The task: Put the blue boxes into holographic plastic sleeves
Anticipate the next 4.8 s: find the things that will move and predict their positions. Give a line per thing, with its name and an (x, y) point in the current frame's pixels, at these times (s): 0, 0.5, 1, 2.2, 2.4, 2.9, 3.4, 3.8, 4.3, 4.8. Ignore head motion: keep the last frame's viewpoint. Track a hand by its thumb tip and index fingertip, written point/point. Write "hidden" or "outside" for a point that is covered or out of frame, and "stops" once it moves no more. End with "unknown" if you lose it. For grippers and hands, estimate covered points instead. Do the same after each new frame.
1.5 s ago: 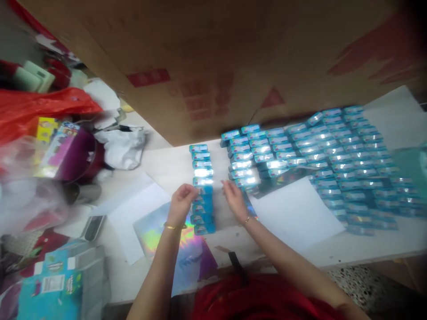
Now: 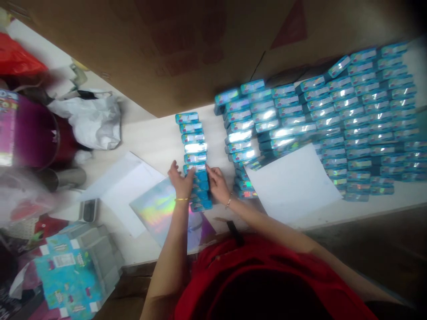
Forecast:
white backing sheet: (294, 184) (294, 184) (317, 188) (293, 176) (293, 176) (293, 176) (293, 176) (293, 176) (293, 176) (304, 184)
holographic sticker strip: hidden hidden hidden (269, 191) (229, 200) (206, 184) (200, 178) (199, 177) hidden hidden
left hand: (194, 167)/(175, 161) (266, 139)/(262, 138) (297, 153)/(297, 152) (260, 190)/(249, 193) (218, 202)/(210, 206) (196, 185)/(193, 188) (194, 178)/(192, 180) (195, 177)/(179, 172) (249, 133)/(245, 125) (298, 142)/(297, 144)
right hand: (212, 177)/(204, 165) (350, 134)/(346, 123) (344, 139)/(332, 136) (301, 198)/(282, 190) (244, 190)/(237, 186) (214, 183)/(218, 187) (211, 176)/(213, 181) (213, 184)/(206, 171) (309, 129)/(299, 120) (334, 137)/(329, 133)

